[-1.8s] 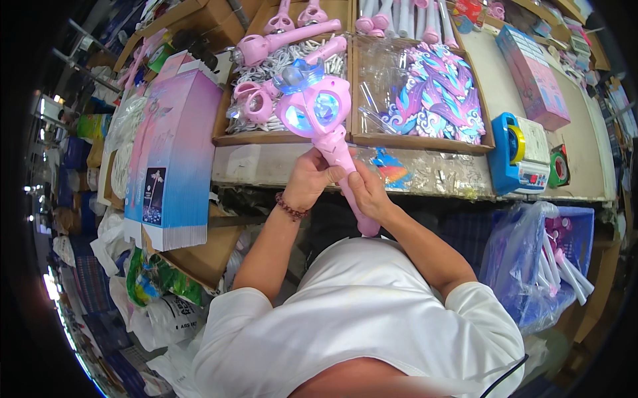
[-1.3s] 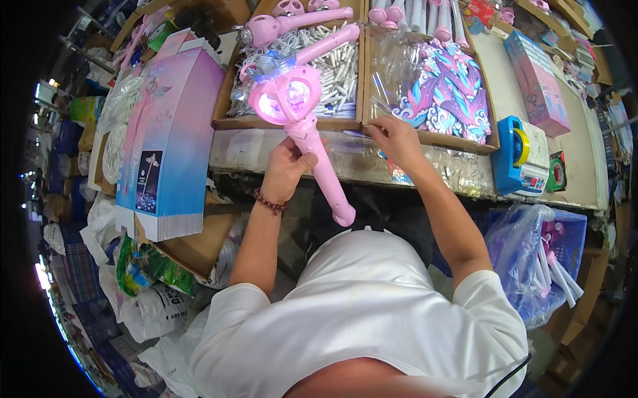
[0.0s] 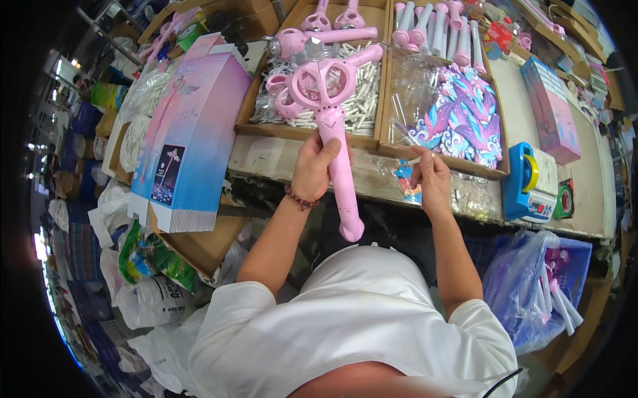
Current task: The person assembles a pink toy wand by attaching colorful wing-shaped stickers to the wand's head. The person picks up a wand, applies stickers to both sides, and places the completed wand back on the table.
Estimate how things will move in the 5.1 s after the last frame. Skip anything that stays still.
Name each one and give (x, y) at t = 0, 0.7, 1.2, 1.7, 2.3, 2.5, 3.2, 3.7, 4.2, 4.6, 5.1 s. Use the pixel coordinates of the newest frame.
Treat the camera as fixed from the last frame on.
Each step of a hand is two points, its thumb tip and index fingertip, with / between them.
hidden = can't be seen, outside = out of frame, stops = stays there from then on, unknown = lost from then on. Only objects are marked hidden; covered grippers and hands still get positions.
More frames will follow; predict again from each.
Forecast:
pink toy wand with silver crown: (330, 124) (350, 121) (354, 131) (301, 134) (263, 139) (257, 137) (362, 150) (370, 160) (373, 168) (339, 156) (341, 158)
purple and blue wing piece: hidden hidden hidden hidden (464, 98) (454, 101) (426, 85) (425, 87) (424, 88) (419, 96) (417, 133)
small white stick: (414, 161) (416, 187) hidden hidden hidden hidden hidden hidden hidden hidden hidden
left hand: (335, 138)/(340, 131) (358, 140)/(350, 100) (351, 154)/(342, 97) (260, 157)/(264, 95) (203, 141)/(237, 106) (207, 135)/(240, 105) (322, 110)/(365, 94) (375, 179)/(357, 114) (374, 190)/(360, 127) (308, 126)/(330, 106) (313, 131)/(339, 107)
right hand: (424, 152)/(410, 151) (414, 190)/(412, 180) (460, 170)/(458, 169) (431, 131)/(443, 126) (455, 103)/(453, 111) (457, 103)/(455, 111) (426, 97)/(423, 105) (415, 109)/(386, 122) (430, 115)/(421, 126) (391, 135)/(385, 143) (372, 148)/(368, 145)

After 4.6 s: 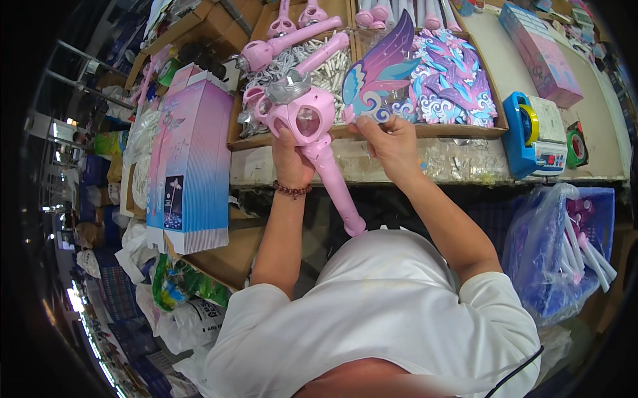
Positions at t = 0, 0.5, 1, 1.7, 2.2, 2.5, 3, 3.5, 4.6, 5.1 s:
pink toy wand with silver crown: (317, 151) (319, 153) (322, 158) (318, 140) (308, 127) (302, 140) (321, 165) (331, 165) (352, 162) (335, 154)
purple and blue wing piece: (379, 72) (389, 109) (382, 104) (370, 69) (291, 79) (237, 91) (255, 130) (266, 123) (298, 116) (276, 124)
purple and blue wing piece: hidden hidden hidden hidden hidden hidden (461, 90) (473, 68) (375, 96) (406, 109)
left hand: (276, 131)/(299, 106) (280, 136)/(308, 105) (283, 138)/(308, 112) (276, 123)/(287, 95) (262, 142)/(321, 97) (270, 148)/(301, 113) (288, 165)/(325, 138) (296, 161)/(334, 135) (324, 151)/(356, 131) (300, 146)/(335, 126)
right hand: (360, 118)/(357, 128) (346, 136)/(343, 134) (347, 137)/(346, 139) (350, 126)/(355, 119) (355, 194)/(340, 173) (428, 114)/(434, 107) (473, 96)/(477, 97) (481, 74)/(474, 78) (376, 135)/(386, 142) (378, 129)/(378, 125)

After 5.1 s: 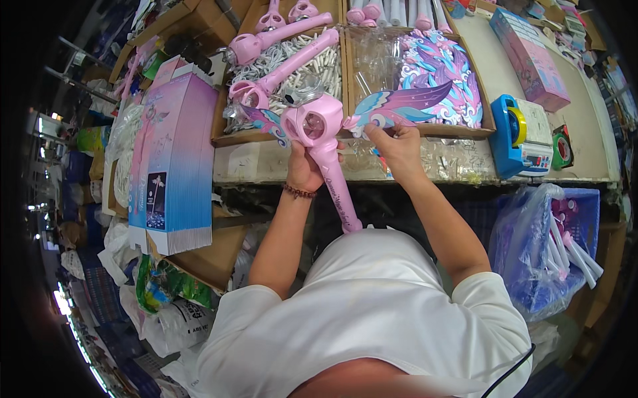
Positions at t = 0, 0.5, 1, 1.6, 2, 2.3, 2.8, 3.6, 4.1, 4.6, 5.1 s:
pink toy wand with silver crown: (323, 151) (331, 162) (338, 167) (340, 162) (330, 140) (338, 132) (322, 117) (327, 132) (318, 104) (307, 77) (303, 94)
purple and blue wing piece: (263, 119) (279, 124) (282, 124) (277, 131) (253, 131) (258, 122) (273, 94) (400, 63) (394, 44) (372, 4) (345, 5)
purple and blue wing piece: (397, 107) (398, 120) (413, 138) (408, 121) (370, 78) (375, 69) (328, 80) (244, 111) (250, 73) (202, 78) (224, 109)
left hand: (288, 142)/(323, 122) (296, 146)/(341, 134) (305, 150)/(352, 151) (318, 156)/(347, 146) (325, 131)/(322, 121) (349, 150)/(345, 130) (321, 138)/(334, 128) (312, 141)/(340, 105) (345, 142)/(342, 118) (339, 133)/(347, 107) (342, 128)/(347, 97)
right hand: (368, 127)/(367, 122) (361, 145)/(361, 144) (364, 151)/(364, 153) (371, 141)/(369, 150) (350, 196)/(352, 177) (353, 189)/(352, 167) (348, 185)/(347, 159) (351, 202)/(339, 185) (343, 185)/(340, 166) (341, 184)/(339, 167) (352, 177)/(345, 159)

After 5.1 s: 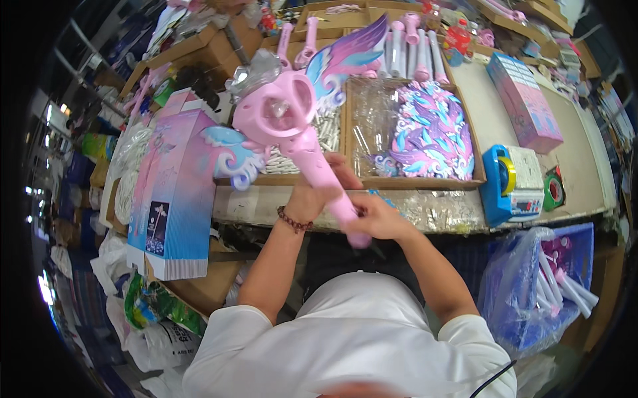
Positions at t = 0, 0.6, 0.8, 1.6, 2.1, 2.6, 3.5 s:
pink toy wand with silver crown: (301, 147) (299, 159) (300, 180) (315, 210) (316, 219) (319, 222) (338, 228)
purple and blue wing piece: (344, 62) (342, 97) (342, 119) (350, 149) (338, 145) (336, 147) (361, 152)
purple and blue wing piece: (227, 154) (227, 151) (234, 172) (245, 201) (249, 242) (261, 253) (294, 268)
small white stick: hidden hidden (358, 225) (325, 202) (348, 203) (351, 213) hidden
left hand: (334, 184)/(342, 153) (270, 161)/(296, 140) (271, 174)/(302, 160) (302, 207)/(310, 185) (292, 205)/(300, 171) (299, 214)/(306, 172) (337, 237)/(340, 175)
right hand: (343, 226)/(338, 209) (331, 237)/(331, 212) (353, 232)/(350, 221) (335, 212)/(332, 204) (336, 210)/(336, 213) (346, 198)/(338, 207) (366, 223)/(363, 238)

